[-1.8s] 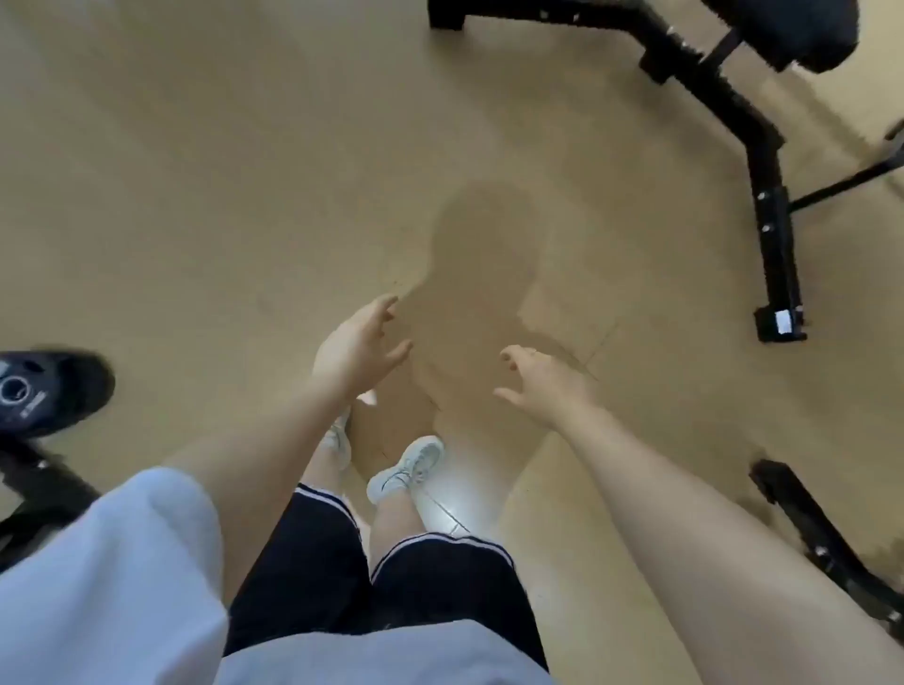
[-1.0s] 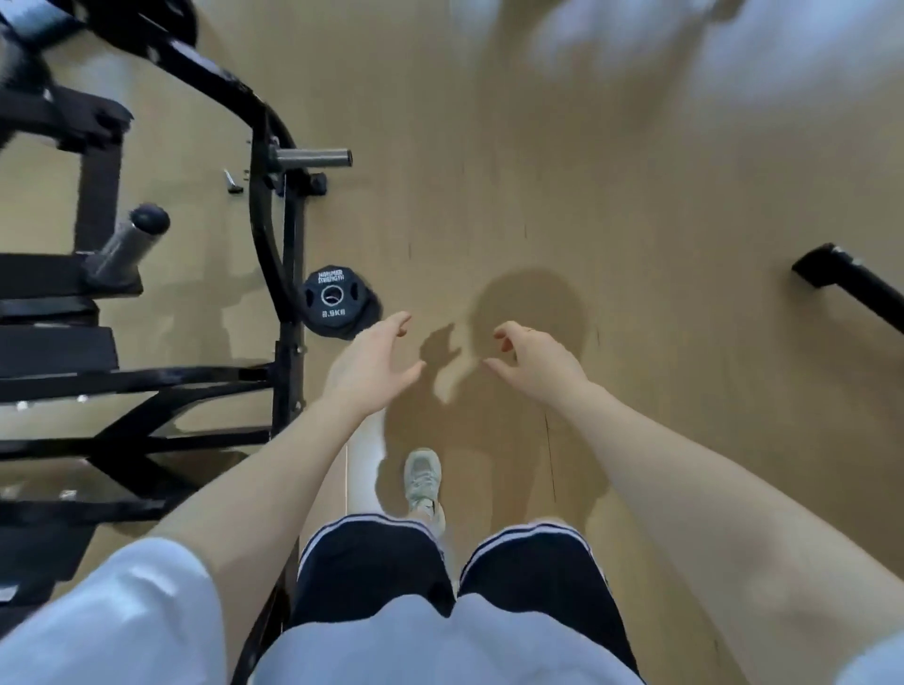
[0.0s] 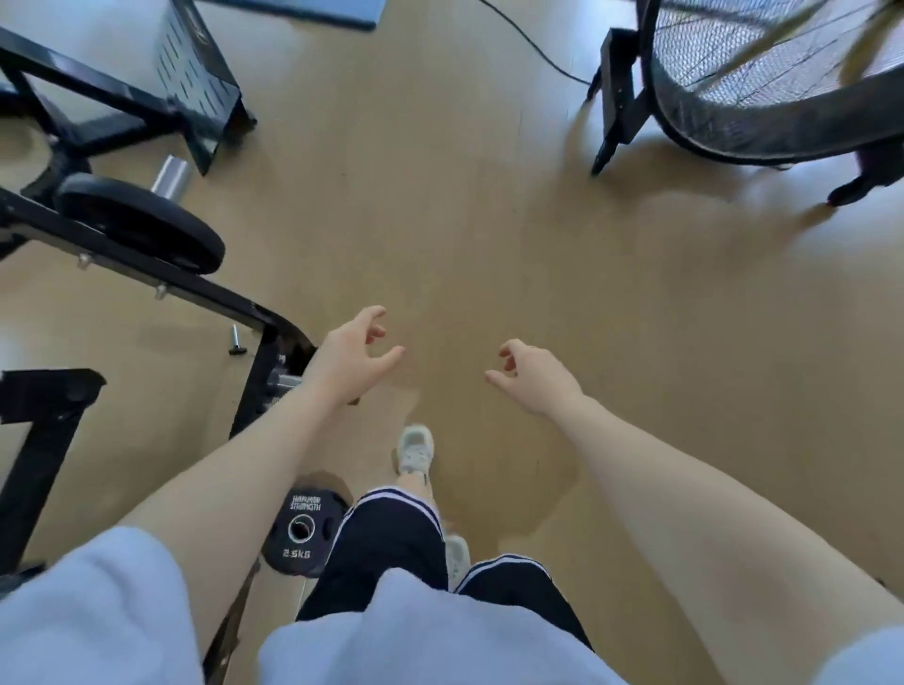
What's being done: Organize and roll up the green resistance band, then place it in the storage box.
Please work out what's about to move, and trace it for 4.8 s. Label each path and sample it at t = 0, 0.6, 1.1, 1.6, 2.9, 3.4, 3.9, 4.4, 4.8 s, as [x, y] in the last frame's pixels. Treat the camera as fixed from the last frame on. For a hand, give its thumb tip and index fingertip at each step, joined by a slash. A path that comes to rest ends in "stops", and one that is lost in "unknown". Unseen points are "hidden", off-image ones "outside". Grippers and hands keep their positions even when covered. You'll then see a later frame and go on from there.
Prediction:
left hand: [401, 345]/[383, 305] [391, 57]/[383, 42] outside outside outside outside outside outside outside
right hand: [485, 369]/[501, 352] [441, 90]/[455, 84] outside outside outside outside outside outside outside

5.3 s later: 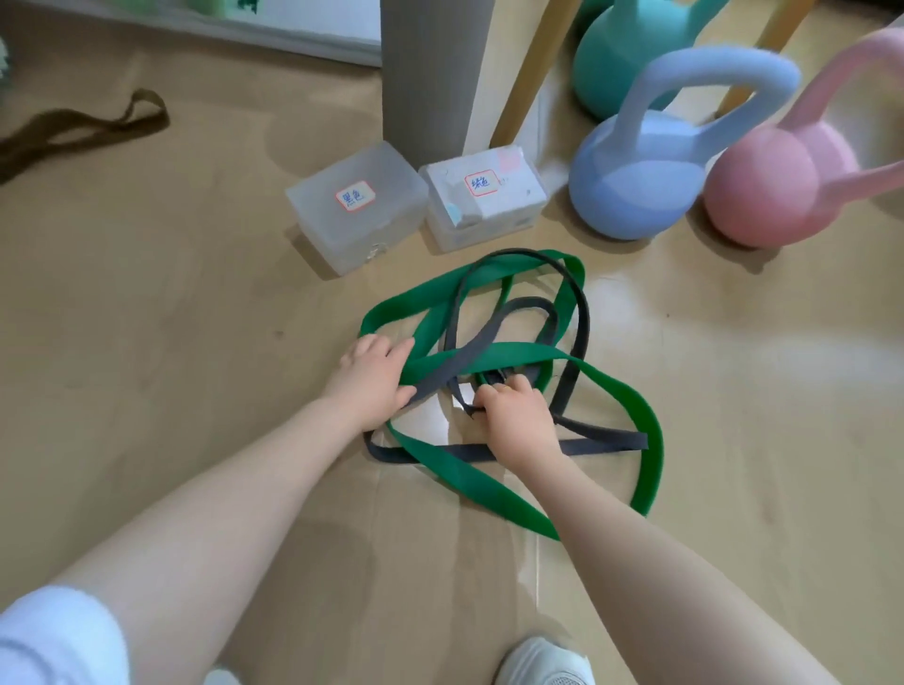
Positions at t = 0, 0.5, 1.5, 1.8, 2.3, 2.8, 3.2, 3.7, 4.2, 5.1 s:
green resistance band: [501, 356] [479, 369] [456, 392] [450, 354] [423, 350] [437, 363] [437, 343] [424, 332] [383, 337] [364, 309]
black resistance band: [501, 370] [459, 396] [461, 420] [469, 385] [471, 428] [494, 440] [500, 447] [484, 496] [482, 428] [490, 446]
left hand: [417, 380]/[409, 330] [354, 389]/[354, 373] [331, 357]/[341, 353] [229, 310]/[234, 308] [411, 395]/[469, 360] [469, 411]/[488, 361] [498, 426]/[504, 401] [456, 455]/[459, 439] [222, 440]/[202, 412] [314, 345]/[314, 332]
right hand: [484, 401]/[477, 397] [370, 420]/[371, 419] [526, 375]/[539, 384] [563, 311]/[567, 297] [558, 480]/[545, 486] [572, 475]/[576, 477] [577, 434]/[579, 428] [469, 379]/[462, 387] [414, 445]/[417, 416] [515, 472]/[517, 477]

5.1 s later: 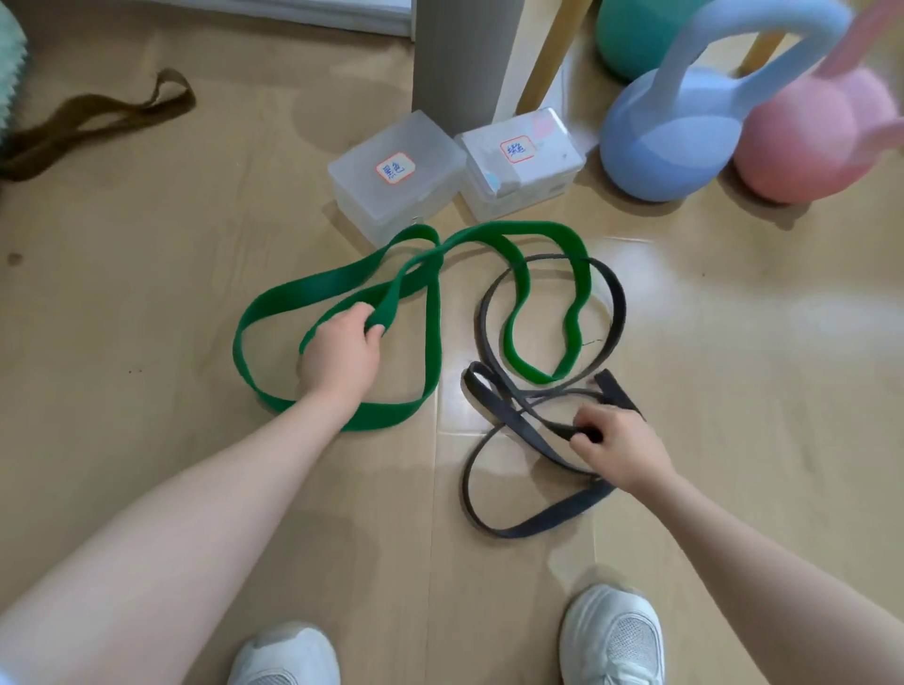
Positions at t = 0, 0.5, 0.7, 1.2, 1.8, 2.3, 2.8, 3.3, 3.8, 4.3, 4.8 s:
green resistance band: [410, 282] [440, 295] [437, 316] [437, 316] [437, 316] [437, 316] [437, 316] [437, 316] [437, 316] [437, 316] [435, 326]
black resistance band: [544, 410] [541, 418] [552, 410] [555, 420] [552, 454] [547, 450] [551, 441] [533, 446] [731, 374] [766, 366] [749, 366]
left hand: [373, 317]/[369, 305] [447, 337]/[453, 297] [513, 322]/[512, 297] [521, 335]/[524, 324] [544, 502]/[524, 387] [497, 434]/[498, 385] [467, 457]/[489, 438] [491, 440]/[477, 414] [728, 391]/[723, 358] [660, 383]/[652, 353] [446, 369]/[416, 341]
right hand: [574, 431]/[576, 437] [579, 351]/[575, 348] [607, 313]/[623, 294] [618, 340]/[598, 336] [589, 412]/[643, 425] [621, 442]/[621, 431] [620, 420]/[624, 421] [601, 427]/[609, 413] [825, 352]/[820, 326] [700, 359]/[702, 344] [494, 398]/[508, 386]

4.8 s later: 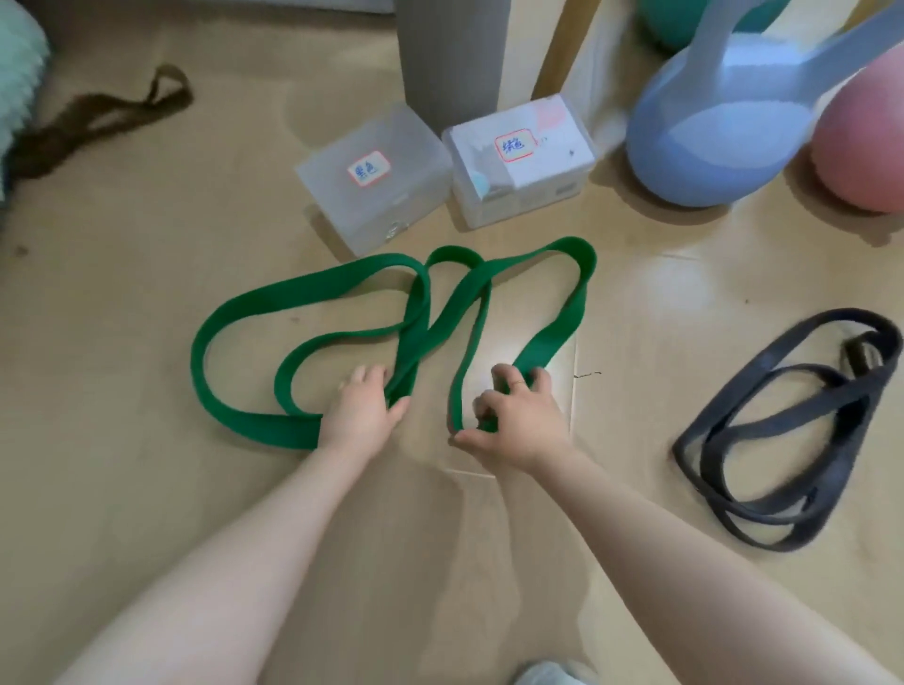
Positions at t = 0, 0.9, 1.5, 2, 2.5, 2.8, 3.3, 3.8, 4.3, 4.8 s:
green resistance band: [407, 343] [426, 409] [431, 405] [440, 424] [430, 403] [433, 395] [433, 417] [518, 330] hidden hidden
left hand: [407, 394]/[382, 359] [423, 472]/[404, 429] [410, 334]/[421, 289] [404, 316]/[415, 283] [436, 395]/[421, 350] [489, 457]/[522, 422] [568, 466]/[574, 426] [588, 210]/[637, 176] unknown
right hand: [453, 433]/[479, 418] [519, 479]/[548, 455] [462, 358]/[467, 340] [515, 362]/[530, 365] [554, 383]/[548, 361] [577, 501]/[599, 489] [588, 477]/[595, 462] [611, 257]/[593, 218] unknown

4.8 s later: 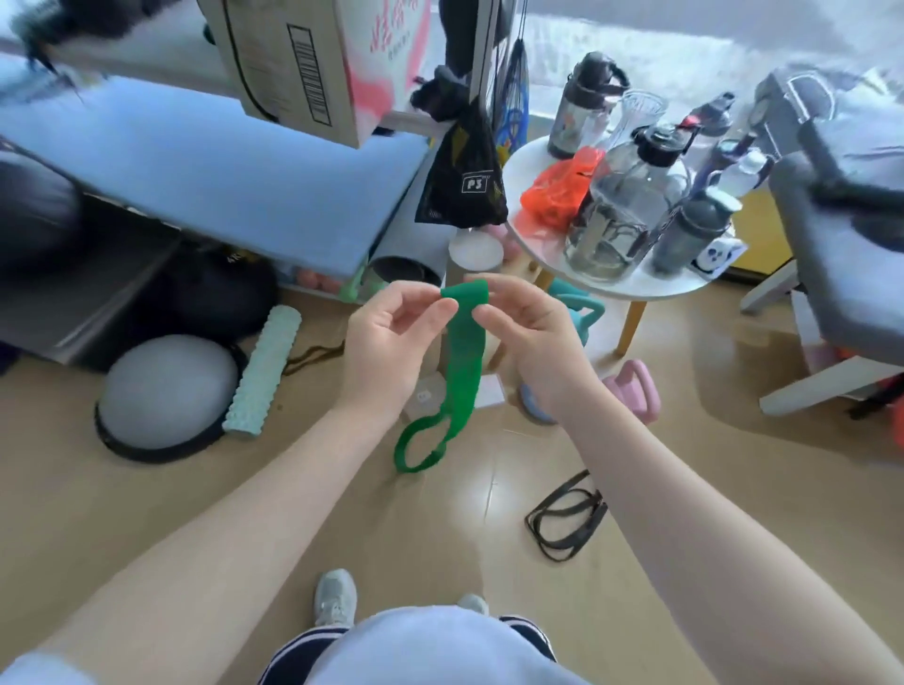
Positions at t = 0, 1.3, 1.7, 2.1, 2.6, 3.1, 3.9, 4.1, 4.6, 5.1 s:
green resistance band: [460, 364] [301, 250] [329, 307] [393, 409] [425, 468] [413, 479] [401, 488] stops
left hand: [454, 297]/[454, 297] [290, 207]/[296, 197] [323, 327]/[322, 313] [410, 465]/[428, 471] [456, 527]/[461, 530] [430, 498]/[426, 492] [422, 524]/[423, 516] [424, 527]/[425, 514] [424, 535]/[427, 527] [418, 541]/[417, 529]
right hand: [474, 310]/[466, 284] [385, 198]/[365, 168] [375, 273]/[353, 253] [440, 456]/[427, 451] [477, 537]/[470, 532] [442, 512]/[433, 508] [425, 524]/[427, 524] [426, 527]/[425, 524] [425, 529]/[429, 526] [420, 543]/[418, 519]

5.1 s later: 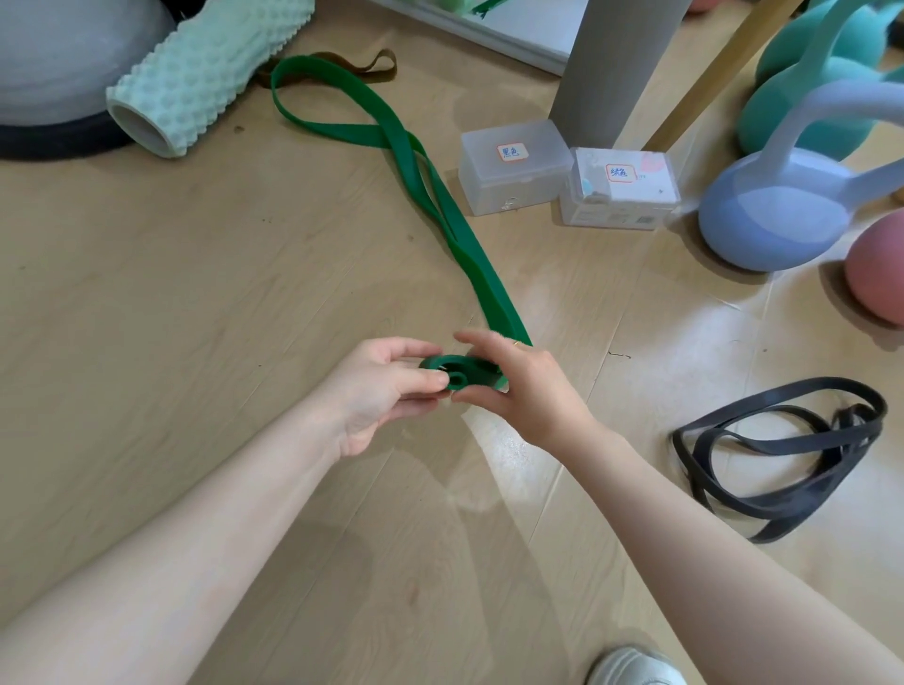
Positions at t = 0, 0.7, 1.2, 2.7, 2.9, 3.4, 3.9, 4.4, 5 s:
green resistance band: [445, 223] [447, 232] [404, 251] [416, 250] [421, 251] [422, 255] [434, 256] stops
left hand: [445, 380]/[447, 354] [439, 355]/[444, 335] [469, 361]/[455, 352] [470, 375]/[463, 374] [475, 391]/[473, 388] [466, 398]/[466, 383] [460, 381]/[448, 367] [450, 374]/[448, 370] [467, 420]/[478, 420]
right hand: [449, 388]/[456, 333] [450, 357]/[445, 352] [467, 353]/[435, 360] [459, 386]/[473, 377] [484, 392]/[474, 368] [485, 398]/[501, 376] [462, 404]/[470, 365] [446, 399]/[471, 372] [456, 431]/[464, 403]

